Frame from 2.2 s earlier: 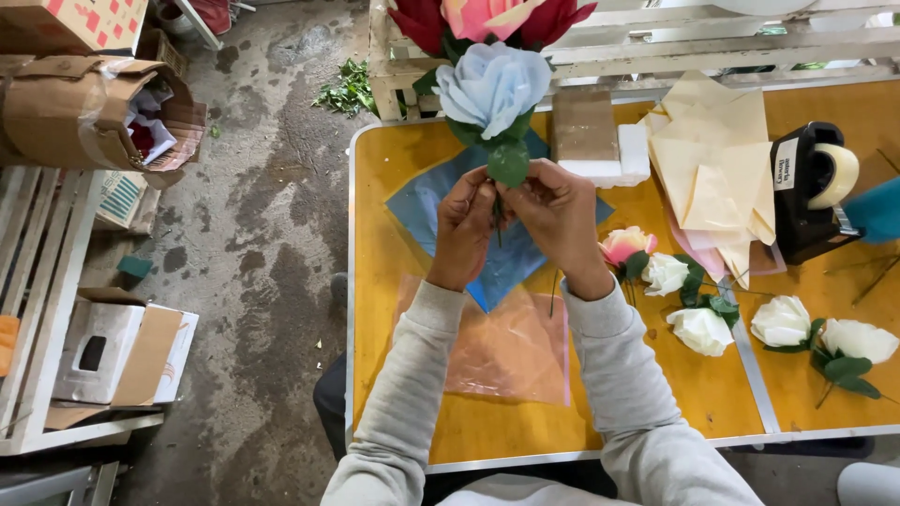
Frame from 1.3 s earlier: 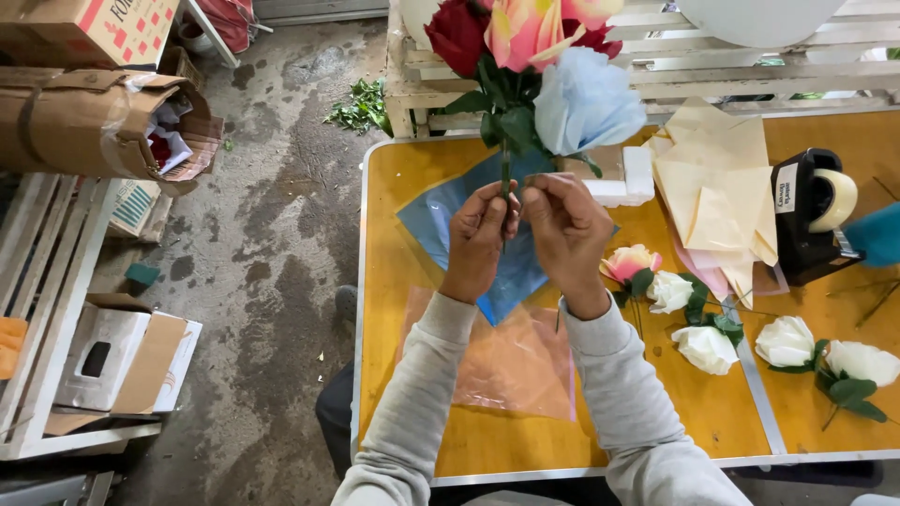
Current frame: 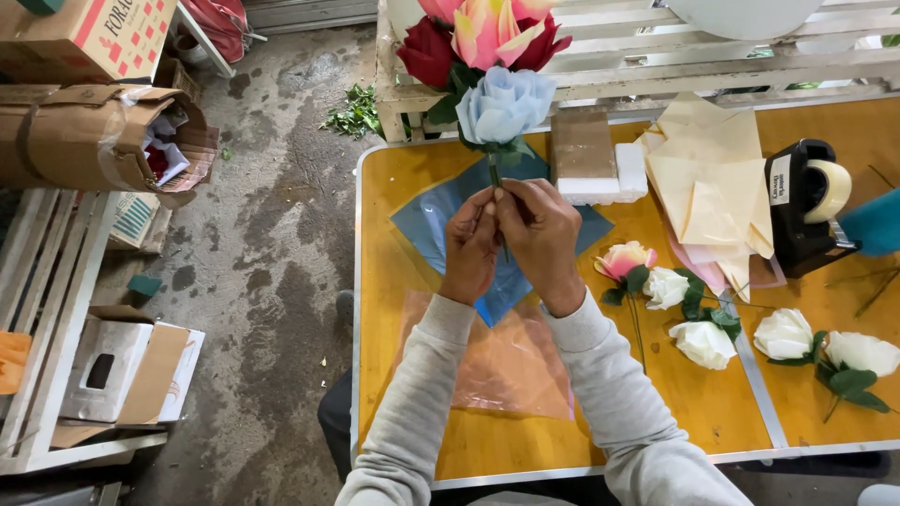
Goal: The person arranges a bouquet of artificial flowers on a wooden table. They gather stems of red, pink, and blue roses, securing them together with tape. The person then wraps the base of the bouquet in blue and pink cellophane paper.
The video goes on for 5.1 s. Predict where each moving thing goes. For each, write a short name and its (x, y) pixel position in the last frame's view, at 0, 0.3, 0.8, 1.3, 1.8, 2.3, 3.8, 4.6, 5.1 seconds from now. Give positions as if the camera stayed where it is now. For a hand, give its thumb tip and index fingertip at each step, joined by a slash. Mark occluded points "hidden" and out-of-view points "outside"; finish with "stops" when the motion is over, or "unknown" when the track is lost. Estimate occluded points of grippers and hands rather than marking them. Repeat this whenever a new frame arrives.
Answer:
bouquet of red, pink and blue artificial roses: (492, 91) (490, 99) (495, 93) (499, 96) (500, 101) (502, 100) (525, 103) (647, 148) (680, 168)
left hand: (490, 206)/(499, 187) (490, 204)/(502, 187) (491, 202)/(501, 185) (492, 206)/(504, 190) (491, 204)/(503, 187) (494, 209)/(506, 190) (501, 208)/(493, 196) (587, 253)/(597, 247) (606, 270)/(615, 269)
right hand: (502, 188)/(501, 183) (501, 192)/(502, 187) (506, 192)/(504, 189) (506, 194)/(505, 188) (501, 195)/(502, 190) (502, 195)/(503, 190) (511, 191)/(508, 189) (592, 236)/(585, 234) (655, 263)/(647, 250)

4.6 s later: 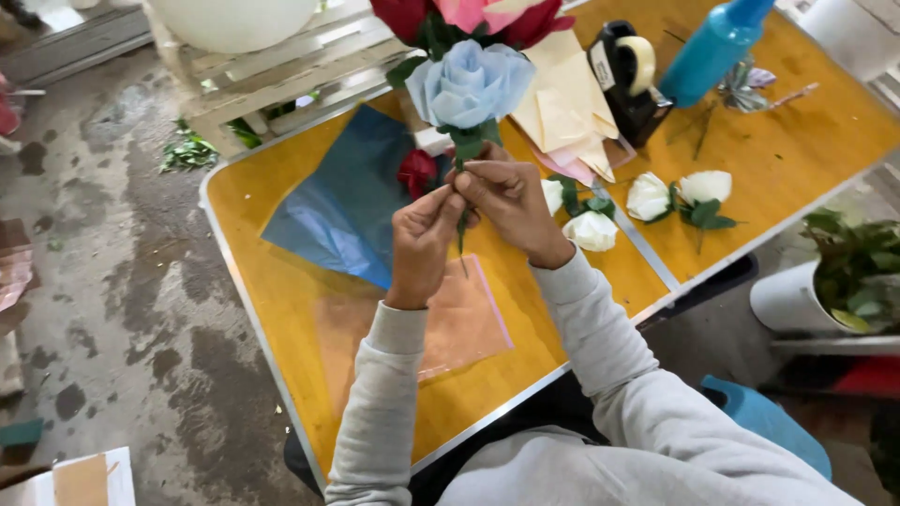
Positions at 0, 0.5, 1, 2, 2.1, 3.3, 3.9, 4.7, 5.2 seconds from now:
bouquet of red, pink and blue artificial roses: (467, 76) (507, 85) (407, 62) (396, 62) (396, 63) (385, 53) (393, 55) (406, 56) (352, 42)
strip of clear tape: hidden hidden hidden (664, 95) (665, 92) (674, 92) (659, 107) (491, 198) (402, 171)
left hand: (460, 198)/(468, 188) (483, 207)/(491, 202) (454, 197)/(466, 191) (447, 198)/(458, 187) (446, 197)/(457, 186) (441, 190)/(453, 178) (443, 192)/(453, 182) (430, 190)/(439, 181) (401, 188)/(412, 174)
right hand: (451, 180)/(446, 180) (520, 183)/(510, 173) (666, 79)/(691, 105) (667, 98)/(668, 105) (669, 93)/(670, 101) (678, 98)/(691, 107) (660, 112)/(674, 119) (496, 201)/(493, 201) (395, 181)/(416, 131)

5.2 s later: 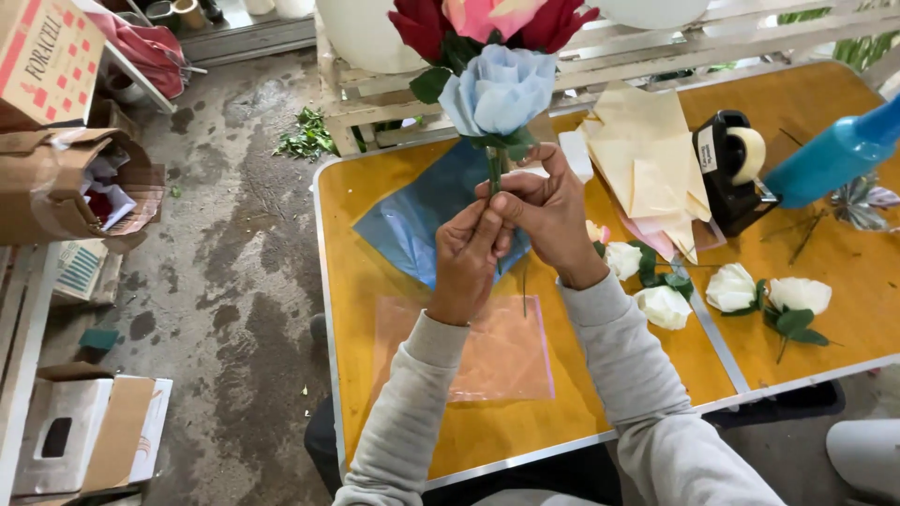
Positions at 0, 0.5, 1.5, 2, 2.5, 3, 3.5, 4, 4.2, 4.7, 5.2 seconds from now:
bouquet of red, pink and blue artificial roses: (495, 79) (508, 85) (476, 86) (476, 88) (516, 91) (528, 97) (503, 112) (480, 111) (504, 113) (516, 120) (456, 114)
left hand: (498, 208)/(510, 199) (489, 207)/(482, 205) (467, 204)/(463, 200) (474, 210)/(473, 194) (485, 214)/(485, 198) (492, 216)/(492, 198) (476, 204)/(476, 221) (458, 199)/(453, 221) (452, 197)/(449, 213) (454, 197)/(458, 211) (459, 198)/(458, 216)
right hand: (496, 201)/(526, 163) (484, 194)/(512, 162) (500, 174)/(511, 159) (501, 201)/(505, 203) (493, 197)/(507, 205) (500, 201)/(521, 201) (486, 210)/(498, 207) (476, 205)/(473, 197) (477, 207)/(474, 198) (486, 207)/(487, 203) (469, 201)/(479, 196)

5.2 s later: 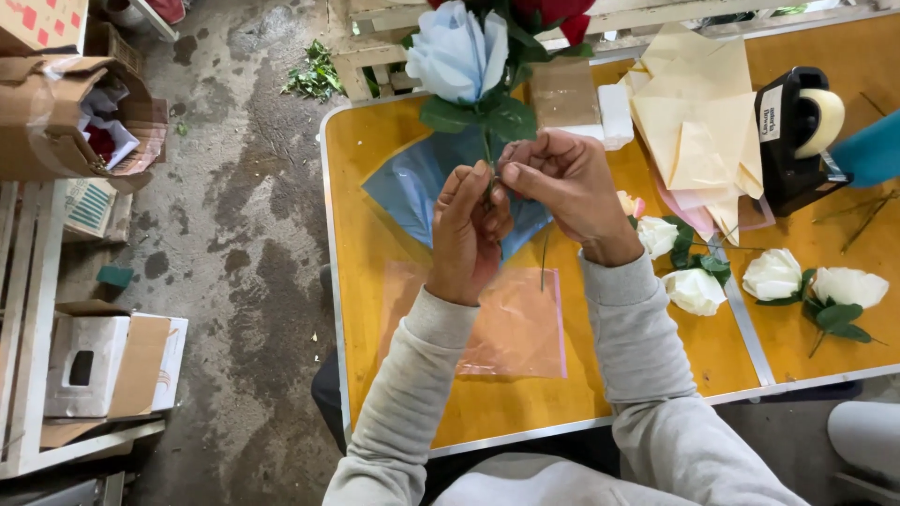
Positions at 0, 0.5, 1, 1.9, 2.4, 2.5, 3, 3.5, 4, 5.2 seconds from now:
bouquet of red, pink and blue artificial roses: (485, 62) (504, 51) (496, 23) (461, 24) (510, 20) (510, 17) (505, 33) (526, 28) (529, 34) (502, 26)
left hand: (482, 164)/(478, 186) (490, 167)/(492, 182) (490, 165)/(491, 178) (509, 174)/(516, 169) (504, 170)/(501, 163) (499, 171)/(498, 164) (491, 169)/(499, 159) (497, 172)/(498, 168) (503, 172)/(512, 170) (491, 171)/(500, 184)
right hand: (493, 170)/(504, 164) (499, 170)/(520, 164) (507, 164)/(513, 162) (513, 160)/(507, 164) (513, 148)/(509, 163) (511, 146)/(505, 159) (511, 149)/(506, 159) (509, 151)/(504, 153) (513, 152)/(513, 153) (507, 149)/(496, 160)

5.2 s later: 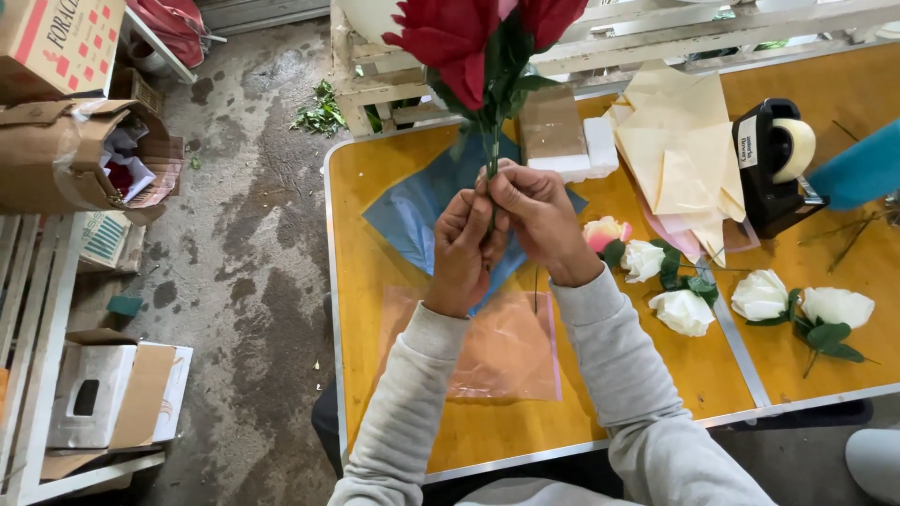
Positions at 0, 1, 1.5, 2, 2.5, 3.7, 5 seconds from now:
bouquet of red, pink and blue artificial roses: (487, 70) (526, 77) (502, 86) (578, 121) (498, 156) (501, 160) (478, 143)
left hand: (481, 197)/(489, 210) (483, 195)/(486, 206) (481, 199)/(474, 179) (486, 215)/(489, 205) (470, 204)/(474, 194) (487, 222)/(488, 207) (502, 218)/(496, 206)
right hand: (495, 177)/(485, 188) (488, 170)/(469, 177) (489, 168)/(478, 164) (512, 223)/(504, 215) (495, 258)/(493, 266) (496, 258)/(490, 249) (526, 227)/(518, 221)

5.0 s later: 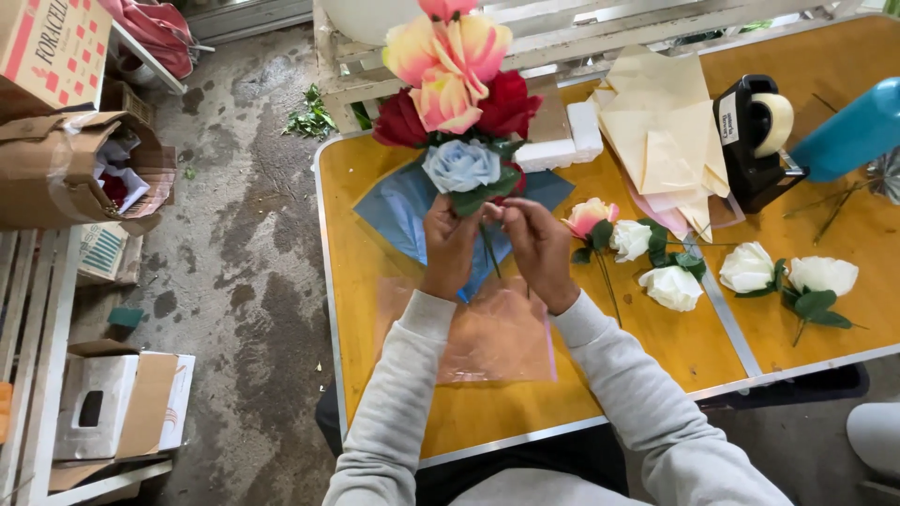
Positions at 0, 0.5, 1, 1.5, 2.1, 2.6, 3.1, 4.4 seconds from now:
bouquet of red, pink and blue artificial roses: (458, 129) (435, 110) (444, 106) (446, 109) (456, 105) (444, 120) (433, 121) (428, 113)
left hand: (487, 202)/(481, 191) (451, 187)/(455, 187) (451, 194)/(455, 176) (449, 197)/(449, 178) (449, 194)/(437, 167) (448, 203)/(443, 174) (444, 204)/(438, 181) (427, 186)/(432, 178)
right hand: (510, 209)/(503, 204) (466, 149)/(458, 135) (470, 147)/(472, 137) (474, 154)/(484, 152) (467, 162)/(477, 143) (462, 160)/(470, 151) (458, 165)/(475, 162) (457, 159)/(466, 157)

